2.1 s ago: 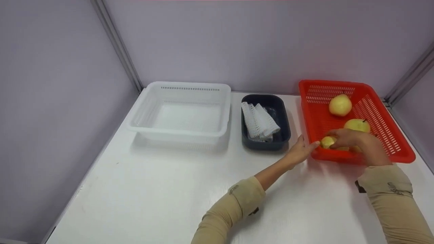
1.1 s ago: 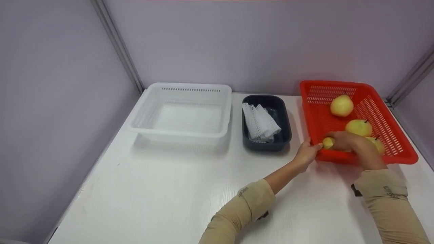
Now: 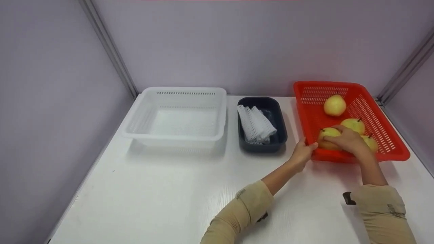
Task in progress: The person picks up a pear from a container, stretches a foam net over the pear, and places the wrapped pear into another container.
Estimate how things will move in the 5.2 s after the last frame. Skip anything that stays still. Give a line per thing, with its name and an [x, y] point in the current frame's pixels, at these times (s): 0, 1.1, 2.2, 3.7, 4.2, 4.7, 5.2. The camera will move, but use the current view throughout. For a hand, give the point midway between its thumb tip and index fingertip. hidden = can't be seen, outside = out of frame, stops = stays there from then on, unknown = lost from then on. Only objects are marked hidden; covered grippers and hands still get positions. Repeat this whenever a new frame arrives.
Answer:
yellow pear: [330, 138] [311, 136] [271, 158] [270, 171] [269, 173] stops
left hand: [316, 141] [295, 136] [268, 158] [265, 174] [264, 175] stops
right hand: [325, 132] [310, 127] [268, 157] [267, 171] [268, 173] stops

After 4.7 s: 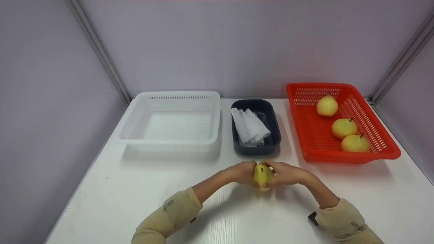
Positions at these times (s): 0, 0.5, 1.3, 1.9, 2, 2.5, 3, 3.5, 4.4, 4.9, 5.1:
white foam net sleeve: [257, 125] [257, 125] [257, 125] [257, 125] [257, 125] [257, 125] [256, 124] [255, 124] [263, 117] stops
left hand: [257, 180] [256, 179] [249, 145] [238, 132] [236, 132] [237, 138] stops
right hand: [261, 177] [259, 177] [262, 161] [266, 135] [266, 133] [266, 125] [264, 122] [262, 127] [271, 120] [273, 123] [273, 123]

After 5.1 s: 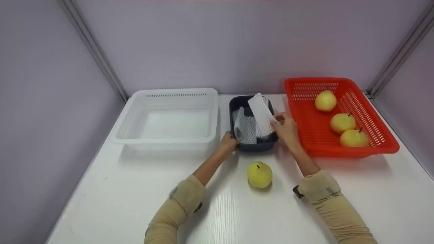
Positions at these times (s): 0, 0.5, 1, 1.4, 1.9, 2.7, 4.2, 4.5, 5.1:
white foam net sleeve: [262, 114] [262, 113] [268, 111] [270, 112] [270, 116] [269, 124] [273, 138] [266, 143] [263, 144]
white foam net sleeve: [261, 135] [257, 128] [261, 125] [257, 123] [251, 126] [251, 123] [251, 159] stops
left hand: [236, 135] [235, 135] [235, 128] [249, 129] [255, 137] [250, 137] [255, 138] [255, 138] [258, 145]
right hand: [272, 119] [273, 119] [278, 118] [279, 123] [272, 131] [265, 135] [263, 142] [260, 144] [263, 141]

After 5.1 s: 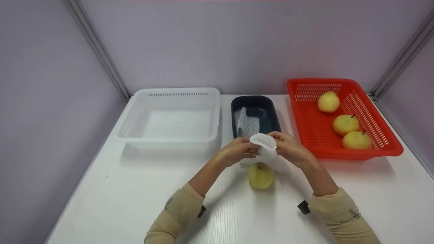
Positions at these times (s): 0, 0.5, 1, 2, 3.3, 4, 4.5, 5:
white foam net sleeve: [264, 144] [269, 135] [264, 142] [261, 168] stops
white foam net sleeve: [250, 161] [250, 161] [250, 161] [250, 161] [272, 159] [255, 150] [259, 139] [261, 122]
left hand: [259, 145] [259, 138] [255, 141] [250, 162] [256, 167] [259, 168] stops
right hand: [265, 142] [268, 139] [270, 138] [268, 160] [273, 161] [274, 154] [276, 135] [274, 123]

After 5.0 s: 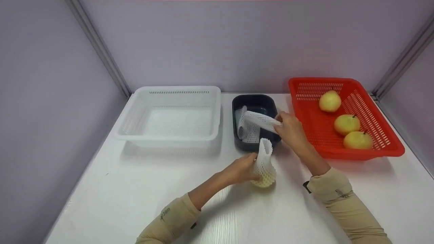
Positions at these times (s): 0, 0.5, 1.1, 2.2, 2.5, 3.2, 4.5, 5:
yellow pear: [264, 175] [264, 175] [263, 175] [263, 175] [263, 176] [263, 176] [263, 175] [261, 154]
white foam net sleeve: [264, 166] [264, 166] [264, 166] [263, 168] [264, 169] [263, 170] [263, 172] [261, 152]
white foam net sleeve: [262, 121] [258, 126] stops
left hand: [260, 169] [259, 168] [259, 169] [258, 172] [257, 174] [257, 170] [255, 174] [255, 155]
right hand: [275, 123] [267, 130] [273, 150] [266, 171] [266, 173] [266, 168] [263, 172] [266, 154]

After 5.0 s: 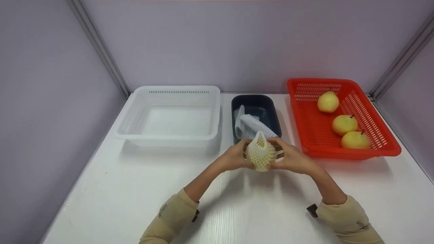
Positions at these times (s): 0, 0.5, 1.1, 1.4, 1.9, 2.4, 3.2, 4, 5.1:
yellow pear: [260, 153] [264, 130] [263, 124] [264, 124] [260, 123] [258, 125] [258, 125] [265, 128] [262, 132]
white foam net sleeve: [260, 151] [264, 127] [263, 121] [264, 121] [260, 122] [258, 123] [258, 123] [265, 126] [260, 130]
left hand: [254, 155] [252, 131] [251, 125] [252, 125] [247, 124] [245, 125] [243, 122] [253, 127] [258, 135]
right hand: [265, 154] [270, 128] [268, 121] [269, 120] [272, 121] [272, 123] [274, 124] [274, 125] [268, 133]

